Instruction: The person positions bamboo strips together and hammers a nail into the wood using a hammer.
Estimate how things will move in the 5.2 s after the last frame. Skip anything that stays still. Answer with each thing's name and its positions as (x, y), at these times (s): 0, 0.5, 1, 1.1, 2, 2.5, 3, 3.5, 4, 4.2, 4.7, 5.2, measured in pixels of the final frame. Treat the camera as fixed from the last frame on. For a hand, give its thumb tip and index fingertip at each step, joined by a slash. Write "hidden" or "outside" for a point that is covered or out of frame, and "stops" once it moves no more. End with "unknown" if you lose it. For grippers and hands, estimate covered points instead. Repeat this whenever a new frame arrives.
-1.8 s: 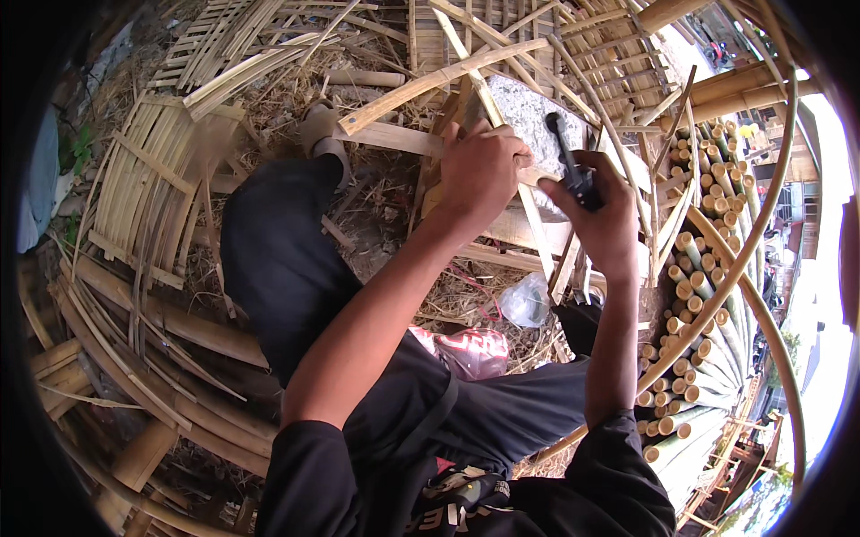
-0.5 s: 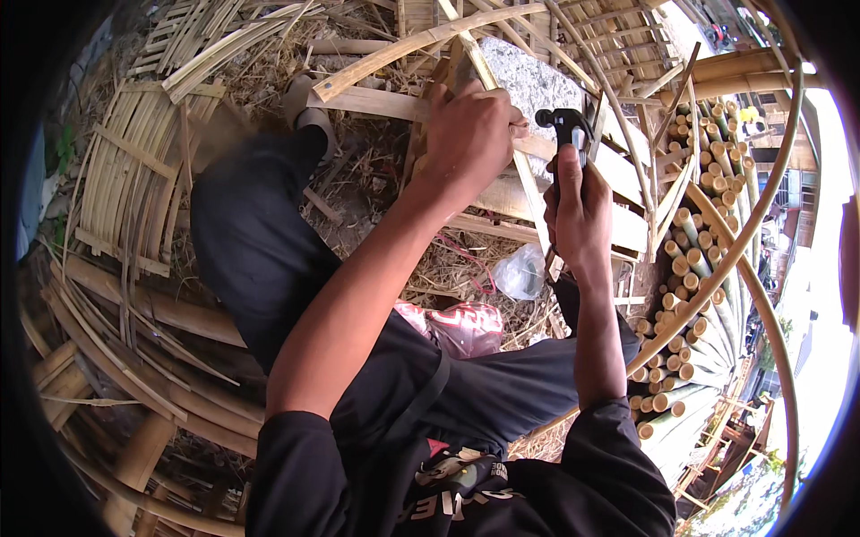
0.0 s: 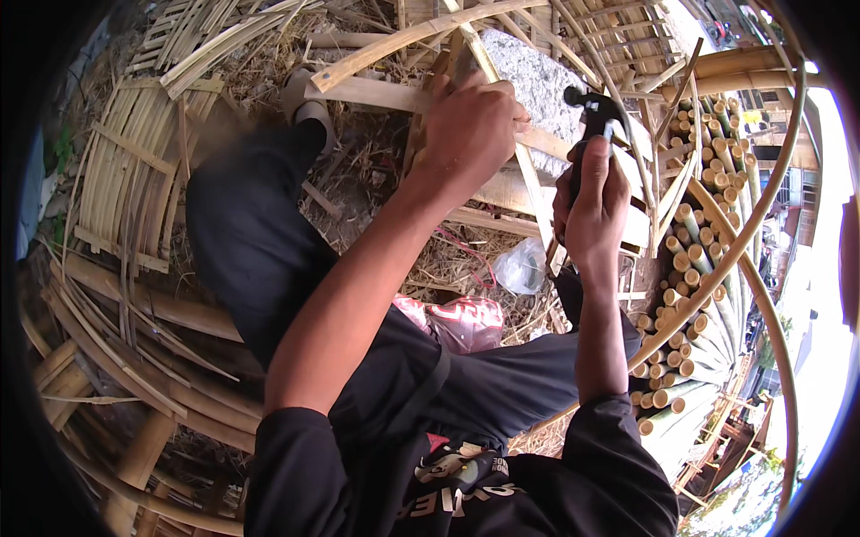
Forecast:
black claw hammer: (591, 137) (562, 147) (568, 145) (576, 147) (563, 152) (562, 147) (604, 132) (576, 105) (559, 109) (557, 114) (560, 121) (590, 144)
frame of crossed bamboo strips: (529, 136) (525, 131) (522, 132) (524, 131) (515, 126) (517, 127) (519, 129) (525, 130) (515, 129) (509, 125) (505, 124) (512, 130)
left hand: (512, 115)/(510, 114) (513, 119)/(515, 118) (510, 115)/(514, 116) (509, 117)/(512, 115) (491, 91)/(464, 123) (489, 94)/(467, 122) (489, 92)/(466, 123) (494, 98)/(471, 132) (484, 104)/(468, 130) (478, 103)/(469, 128) (489, 98)/(463, 120) (486, 93)/(462, 123)
right hand: (581, 139)/(564, 179) (577, 139)/(559, 176) (575, 132)/(562, 176) (581, 135)/(566, 176) (579, 134)/(560, 174) (591, 134)/(563, 171) (625, 117)/(579, 152) (575, 129)/(566, 114) (526, 107)/(535, 136) (526, 111)/(525, 135) (526, 120)/(525, 135) (589, 117)/(572, 170)

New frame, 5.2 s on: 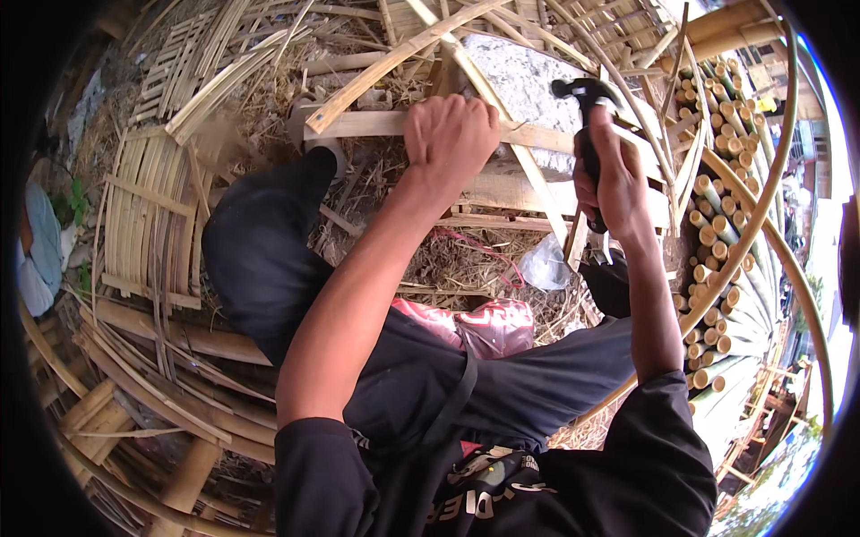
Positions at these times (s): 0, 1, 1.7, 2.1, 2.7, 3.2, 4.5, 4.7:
black claw hammer: (590, 137) (559, 129) (565, 90) (552, 103) (555, 115) (549, 113) (579, 116) (579, 146)
frame of crossed bamboo strips: (513, 133) (516, 130) (517, 131) (508, 131) (505, 134) (493, 130) (511, 130) (515, 133)
left hand: (482, 100)/(464, 133) (489, 101)/(469, 136) (489, 106)/(471, 134) (492, 113)/(468, 133) (489, 108)/(462, 140) (479, 102)/(441, 130) (509, 130)/(447, 138) (501, 130)/(449, 142)
right hand: (585, 110)/(576, 165) (552, 83)/(587, 143) (527, 95)/(560, 130) (522, 112)/(543, 143) (523, 119)/(533, 139) (519, 117)/(524, 135) (577, 95)/(549, 127) (595, 114)/(567, 158)

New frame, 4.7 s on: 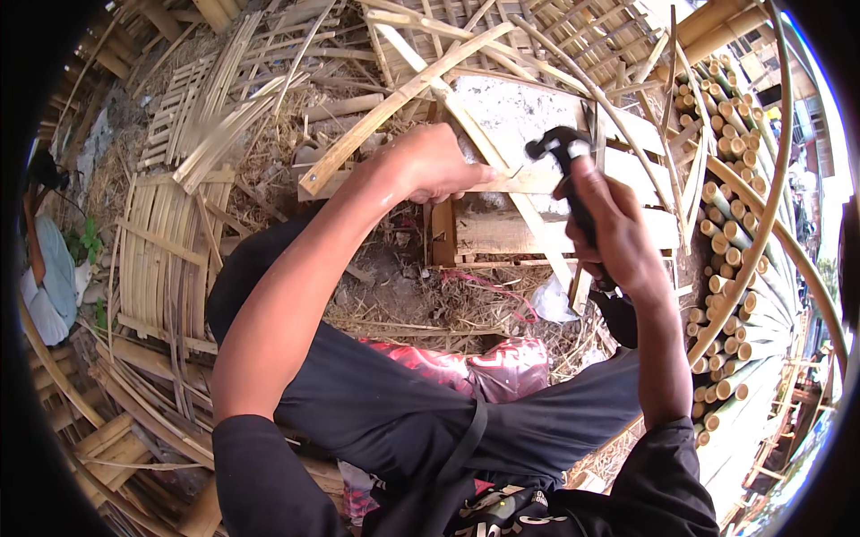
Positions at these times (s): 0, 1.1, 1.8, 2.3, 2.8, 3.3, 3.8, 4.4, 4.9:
black claw hammer: (578, 191) (639, 162) (590, 185) (572, 200) (635, 168) (592, 179) (623, 202) (670, 181) (599, 195)
left hand: (500, 178)/(448, 196) (502, 173)/(460, 191) (504, 176)/(463, 191) (505, 172)/(465, 188) (509, 172)/(465, 185) (510, 172)/(468, 186) (499, 175)/(460, 187) stops
right hand: (592, 156)/(567, 203) (638, 137)/(605, 186) (612, 150)/(590, 200) (600, 165)/(586, 217) (654, 134)/(615, 186) (628, 150)/(592, 187) (633, 167)/(603, 210) (633, 156)/(613, 215) (653, 163)/(616, 202)

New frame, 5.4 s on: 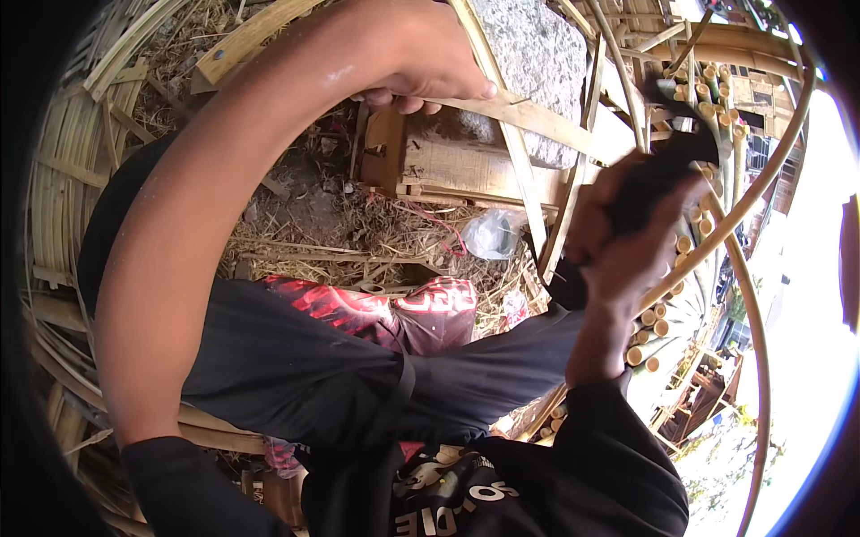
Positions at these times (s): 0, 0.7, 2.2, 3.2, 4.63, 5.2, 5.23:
black claw hammer: (656, 175) (590, 113) (607, 80) (612, 48) hidden (535, 103) (528, 102)
frame of crossed bamboo strips: (508, 109) (508, 109) (513, 115) (515, 116) (523, 122) (515, 120) (508, 117)
left hand: (491, 94)/(417, 101) (486, 91)/(415, 101) (497, 97)/(425, 108) (504, 104)/(435, 112) (496, 89)/(439, 96) (495, 93)/(425, 110) (488, 91)/(422, 109)
right hand: (699, 180)/(609, 172) (619, 58)/(608, 128) (588, 20)/(642, 103) (593, 10)/(625, 81) (608, 118)/(624, 109) (613, 90)/(621, 63) (602, 90)/(610, 61)

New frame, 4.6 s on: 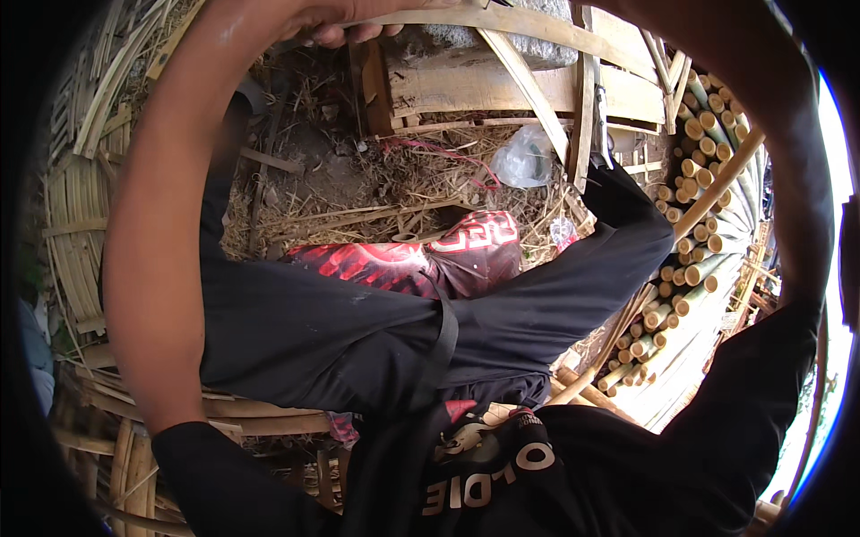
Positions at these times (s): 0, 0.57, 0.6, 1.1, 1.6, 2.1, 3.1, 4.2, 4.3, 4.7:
black claw hammer: hidden outside outside outside outside outside outside outside (594, 1) outside
frame of crossed bamboo strips: (481, 16) (468, 14) (458, 14) (468, 16) (442, 12) (475, 15) (473, 20) (468, 17) (468, 19) (460, 16)
left hand: outside/(379, 21) outside/(360, 37) outside/(359, 37) outside/(394, 13) outside outside/(374, 25) outside/(377, 27) outside/(360, 24) outside/(359, 23) outside/(350, 25)
right hand: outside outside outside outside (542, 38)/(536, 13) outside outside/(634, 39) outside/(626, 38) outside/(636, 45) outside

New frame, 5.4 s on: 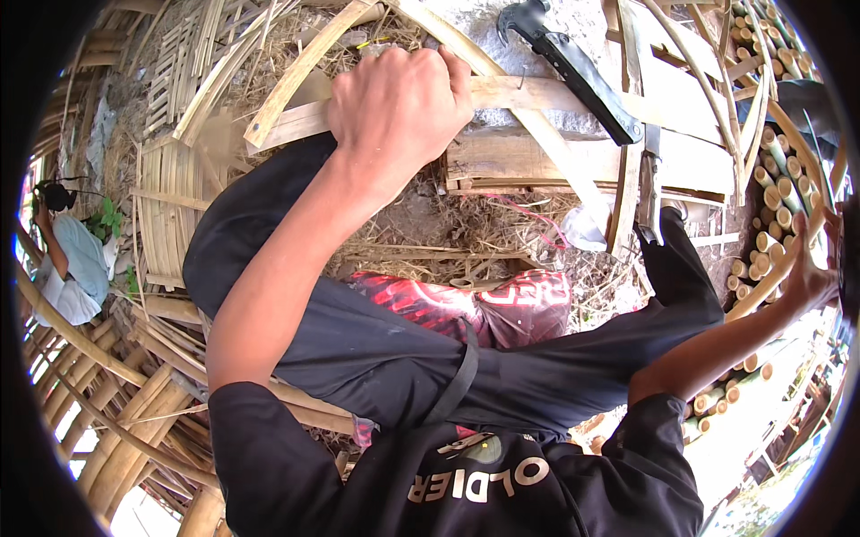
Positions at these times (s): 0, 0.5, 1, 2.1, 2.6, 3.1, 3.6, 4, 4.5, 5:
machete with pale handle: (652, 137) (652, 137) (652, 137) (652, 137) (652, 137) (652, 137) (712, 161) (720, 161) (716, 148) (755, 164)
curved knife with dark handle: hidden (839, 263) (841, 230) (739, 151) (723, 169) (690, 147) stops

